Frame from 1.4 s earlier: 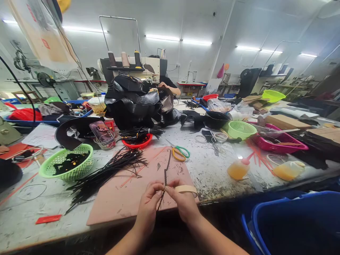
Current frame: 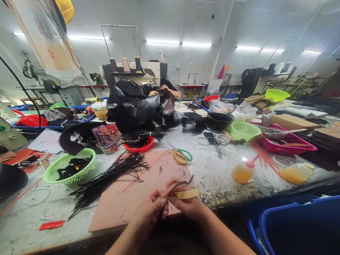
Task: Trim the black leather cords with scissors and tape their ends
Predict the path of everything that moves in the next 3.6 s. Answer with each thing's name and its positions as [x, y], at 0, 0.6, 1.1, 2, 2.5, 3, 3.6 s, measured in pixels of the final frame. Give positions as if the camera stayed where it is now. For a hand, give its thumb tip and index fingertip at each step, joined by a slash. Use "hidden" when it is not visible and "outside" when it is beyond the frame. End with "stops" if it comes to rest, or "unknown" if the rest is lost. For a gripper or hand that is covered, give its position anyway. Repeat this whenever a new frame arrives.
black leather cord: [168, 196] [172, 193] [165, 189] [148, 182] [116, 189] [57, 227] [102, 218]
roll of beige masking tape: [187, 193] [188, 195] [213, 167] [223, 178] stops
yellow and green handled scissors: [179, 154] [179, 154] [179, 154] [182, 166] [126, 203] [64, 230] [72, 213]
left hand: [168, 198]/[164, 199] [170, 200]/[169, 204] [165, 193]/[161, 197] [149, 183]/[147, 187] [118, 187]/[117, 191] [63, 216]/[62, 222] [105, 219]/[103, 219]
right hand: [167, 197]/[164, 200] [170, 197]/[169, 199] [203, 172]/[199, 171] [181, 173]/[180, 160] [138, 212]/[136, 204] [84, 233]/[94, 232] [106, 216]/[100, 198]

